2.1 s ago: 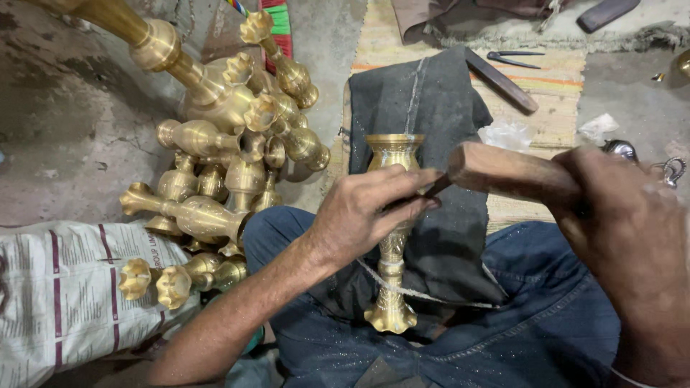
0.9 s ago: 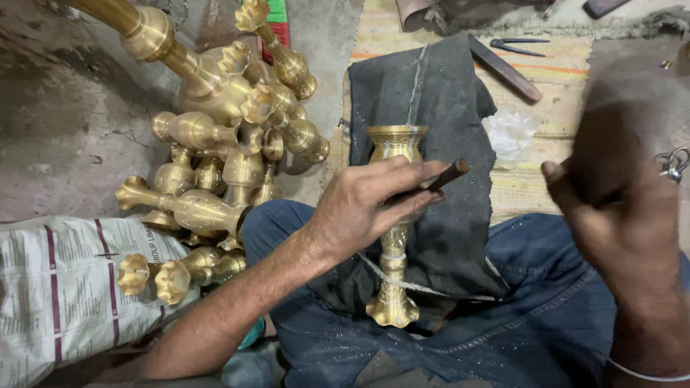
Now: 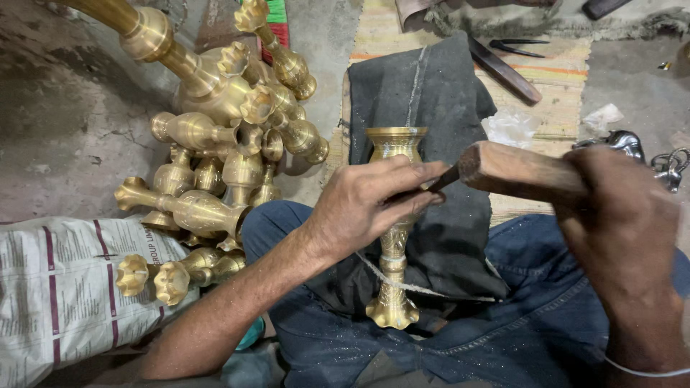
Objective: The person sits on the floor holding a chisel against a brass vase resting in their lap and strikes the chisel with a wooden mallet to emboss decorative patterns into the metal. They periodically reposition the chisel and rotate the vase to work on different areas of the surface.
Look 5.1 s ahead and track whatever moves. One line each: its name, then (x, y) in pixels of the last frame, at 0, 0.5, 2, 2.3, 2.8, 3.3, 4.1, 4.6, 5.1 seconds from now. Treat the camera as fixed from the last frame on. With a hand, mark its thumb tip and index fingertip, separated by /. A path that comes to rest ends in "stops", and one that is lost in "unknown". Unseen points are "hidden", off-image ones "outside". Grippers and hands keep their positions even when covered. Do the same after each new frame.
wooden block mallet: (539, 177) (540, 174) (593, 164) (630, 154) (594, 169) (557, 180) (504, 174) (480, 209) (485, 221)
dark metal chisel: (442, 181) (443, 180) (445, 182) (446, 181) (449, 182) (448, 182) (386, 224) hidden hidden
left hand: (431, 209)/(444, 172) (430, 206)/(444, 172) (430, 208)/(444, 173) (431, 207)/(448, 169) (431, 206)/(450, 170) (430, 207)/(451, 168) (408, 223)/(392, 204) (398, 227)/(394, 218) (399, 225)/(383, 204)
right hand: (554, 190)/(569, 170) (548, 179)/(571, 163) (556, 182)/(579, 174) (561, 159)/(570, 172) (551, 177)/(583, 177) (547, 184)/(576, 174) (513, 180)/(514, 155) (521, 203)/(491, 155) (530, 207)/(519, 169)

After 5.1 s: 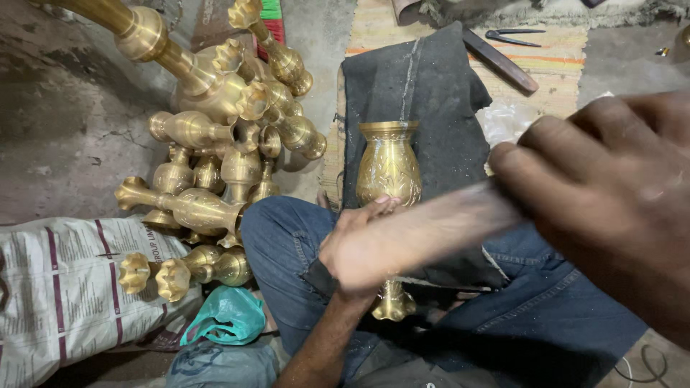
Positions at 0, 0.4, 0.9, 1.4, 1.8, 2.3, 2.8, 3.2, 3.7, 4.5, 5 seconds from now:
wooden block mallet: (480, 211) (481, 203) (482, 215) (481, 195) (482, 193) (477, 189) (483, 188) (486, 192) (499, 202) (472, 166) (422, 135)
dark metal chisel: hidden hidden (375, 215) hidden hidden hidden hidden hidden hidden (315, 207) (386, 175)
left hand: (396, 218)/(379, 197) (390, 217)/(381, 203) (398, 212)/(376, 191) (387, 217)/(378, 208) (389, 213)/(376, 202) (390, 217)/(378, 204) (388, 212)/(379, 193) (395, 212)/(384, 192) (397, 222)/(392, 194) (333, 197)/(321, 181) (404, 190)/(389, 158)
right hand: (524, 195)/(512, 158) (525, 196)/(516, 162) (512, 210)/(503, 165) (531, 184)/(521, 151) (542, 193)/(521, 155) (530, 188)/(516, 158) (518, 179)/(512, 149) (528, 187)/(523, 159) (505, 195)/(510, 158) (464, 167)/(478, 121) (418, 205)/(422, 100)

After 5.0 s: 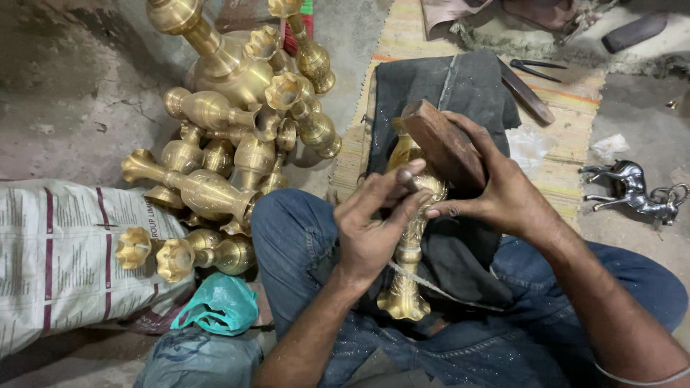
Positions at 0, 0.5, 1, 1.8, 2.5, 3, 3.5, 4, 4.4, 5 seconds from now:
wooden block mallet: (445, 148) (513, 160) (519, 173) (515, 170) (512, 171) (508, 187) (534, 135) (528, 208) (525, 255) (523, 123)
dark metal chisel: (408, 182) (411, 199) hidden hidden hidden hidden (336, 193) (370, 169) (417, 156) (435, 169)
left hand: (423, 199)/(414, 166) (427, 207)/(412, 194) (420, 203)/(408, 189) (418, 204)/(411, 185) (417, 207)/(411, 184) (411, 214)/(410, 196) (364, 178)/(359, 167) (382, 183)/(376, 154) (424, 183)/(418, 142) (433, 192)/(434, 160)
right hand: (432, 216)/(450, 114) (535, 172)/(534, 124) (553, 176)/(549, 148) (556, 172)/(552, 141) (533, 175)/(547, 149) (534, 185)/(536, 160) (559, 156)/(581, 135) (542, 263)/(548, 243) (517, 279)/(513, 238) (522, 132)/(525, 84)

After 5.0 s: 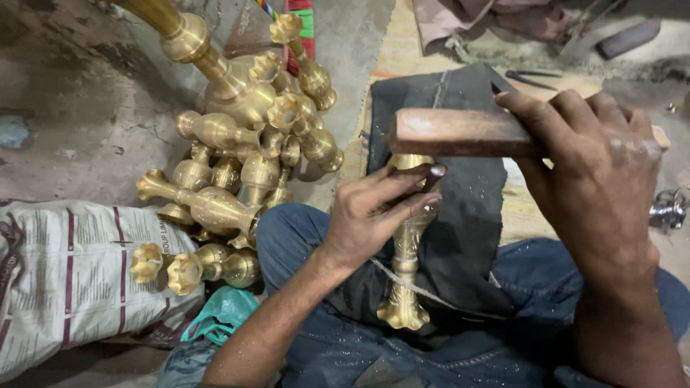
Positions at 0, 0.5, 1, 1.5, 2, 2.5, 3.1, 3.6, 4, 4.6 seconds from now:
wooden block mallet: (512, 134) (527, 129) (518, 149) (525, 149) (520, 136) (543, 120) (530, 145) (554, 114) (556, 129) (521, 160)
dark metal chisel: (430, 180) (431, 179) (432, 185) (431, 183) (436, 176) (437, 176) (434, 181) (437, 181) (436, 180) (431, 196)
right hand: (512, 142)/(511, 97) (520, 148)/(542, 114) (522, 155)/(541, 131) (530, 153)/(545, 132) (522, 141)/(551, 135) (523, 155)/(543, 132) (531, 153)/(552, 130) (524, 147)/(559, 132) (532, 153)/(550, 137) (531, 157)/(544, 139)

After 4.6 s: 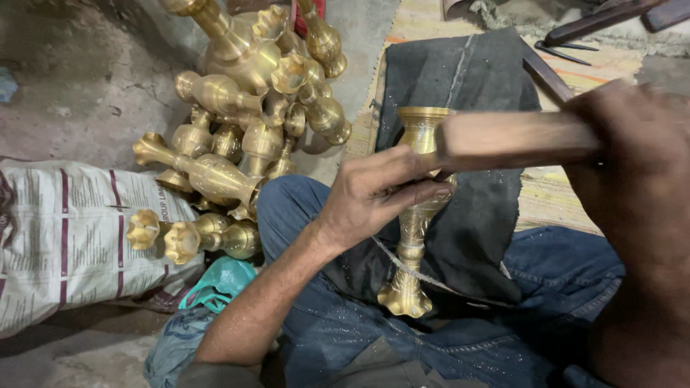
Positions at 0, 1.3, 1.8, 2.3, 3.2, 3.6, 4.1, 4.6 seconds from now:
wooden block mallet: (544, 140) (584, 117) (612, 112) (542, 150) (593, 131) (596, 132) (526, 150) (496, 142)
dark metal chisel: (442, 175) (444, 167) (434, 168) (426, 178) (438, 178) (440, 177) hidden hidden
left hand: (436, 195)/(446, 161) (431, 194)/(444, 160) (428, 193)/(439, 158) (432, 200)/(444, 165) (424, 200)/(439, 166) (421, 202)/(437, 166) (420, 197)/(441, 167) (411, 180)/(413, 162)
right hand: (556, 137)/(574, 117) (551, 134)/(589, 115) (568, 133)/(583, 134) (559, 145)/(571, 133) (537, 141)/(570, 115) (559, 135)/(573, 127) (543, 141)/(560, 126) (495, 164)/(521, 124)

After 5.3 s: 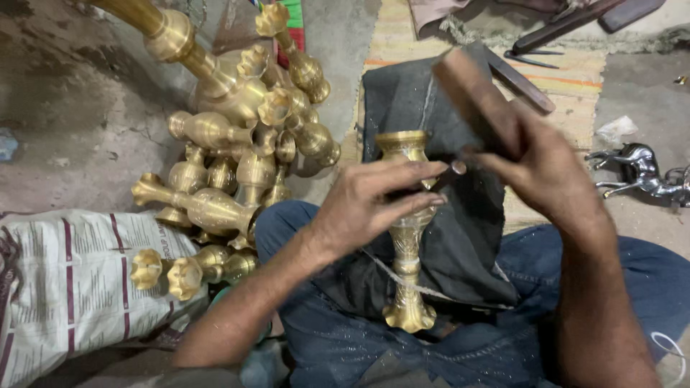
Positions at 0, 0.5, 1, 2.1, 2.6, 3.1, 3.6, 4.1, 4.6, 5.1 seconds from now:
wooden block mallet: (485, 108) (516, 142) (571, 135) (535, 140) (585, 117) (503, 157) (513, 159) (552, 131) (528, 147) (511, 157)
right hand: (470, 162)/(489, 126) (520, 152)/(547, 126) (527, 156)/(561, 137) (531, 151)/(557, 142) (520, 152)/(542, 147) (531, 174)/(541, 152) (534, 172)/(551, 154) (523, 150)/(559, 139) (527, 170)/(532, 157) (532, 166)/(548, 152)

